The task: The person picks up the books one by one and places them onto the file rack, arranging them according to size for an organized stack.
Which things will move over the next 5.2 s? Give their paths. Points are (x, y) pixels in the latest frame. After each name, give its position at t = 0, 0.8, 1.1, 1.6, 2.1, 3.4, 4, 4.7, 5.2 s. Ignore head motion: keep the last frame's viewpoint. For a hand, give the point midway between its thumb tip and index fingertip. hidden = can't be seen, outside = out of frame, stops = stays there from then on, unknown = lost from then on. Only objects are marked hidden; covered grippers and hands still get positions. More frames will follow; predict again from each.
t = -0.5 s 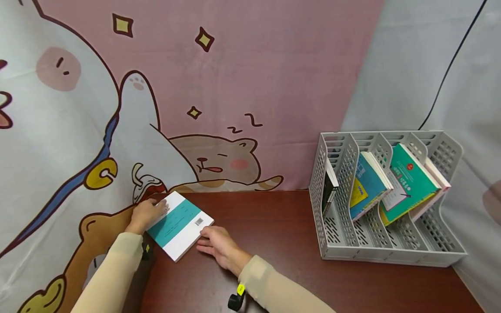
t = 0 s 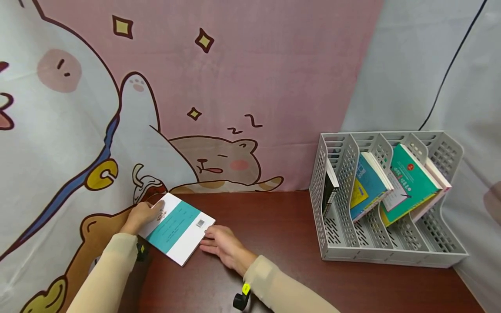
white book with teal band: (175, 228) (191, 221) (204, 220) (241, 216) (269, 215) (266, 234) (262, 237) (264, 200) (265, 201)
left hand: (157, 209) (169, 202) (181, 204) (216, 207) (240, 208) (245, 202) (245, 202) (251, 195) (253, 198)
right hand: (207, 231) (215, 222) (234, 214) (274, 206) (302, 203) (292, 213) (283, 224) (287, 206) (286, 209)

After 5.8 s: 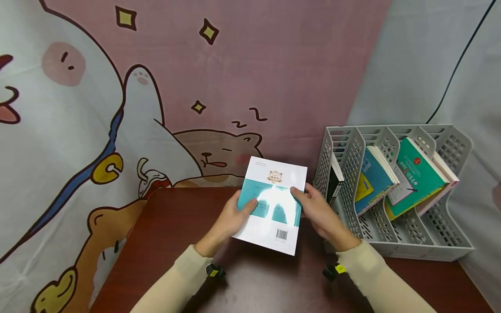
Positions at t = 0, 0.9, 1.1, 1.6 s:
white book with teal band: (271, 204) (281, 207) (289, 203) (329, 202)
left hand: (258, 198) (266, 199) (269, 203) (279, 213)
right hand: (294, 188) (301, 179) (310, 180) (352, 181)

